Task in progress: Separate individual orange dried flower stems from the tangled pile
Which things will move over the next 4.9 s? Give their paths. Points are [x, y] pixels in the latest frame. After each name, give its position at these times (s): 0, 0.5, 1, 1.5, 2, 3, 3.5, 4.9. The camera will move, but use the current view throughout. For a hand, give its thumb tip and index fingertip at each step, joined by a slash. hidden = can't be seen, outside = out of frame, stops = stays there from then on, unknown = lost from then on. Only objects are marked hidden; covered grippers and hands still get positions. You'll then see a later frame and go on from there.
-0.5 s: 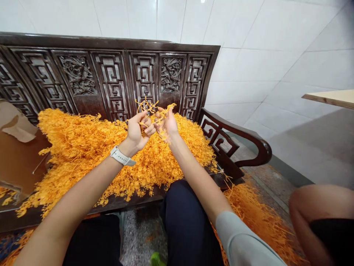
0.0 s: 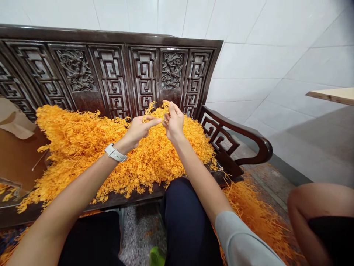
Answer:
bunch of orange flower stems: [153, 114] [156, 117] [157, 121] [130, 103] [136, 108] [142, 113] [145, 112] [125, 102]
left hand: [164, 120]/[155, 123] [163, 121]/[160, 127] [164, 126]/[153, 130] [137, 108]/[130, 117] [148, 109]/[146, 110] [151, 128]/[146, 128] [155, 123]/[150, 126] [136, 104]/[138, 109]

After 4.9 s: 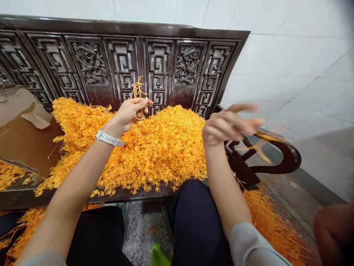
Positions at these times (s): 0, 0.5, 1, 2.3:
bunch of orange flower stems: [138, 96] [146, 96] [147, 96] [147, 103]
left hand: [150, 99]/[151, 104] [157, 87]/[158, 104] [163, 104]/[157, 109] [155, 97]/[158, 99]
right hand: [247, 125]/[249, 117] [163, 119]/[164, 120] [185, 103]/[187, 109] [159, 118]/[162, 123]

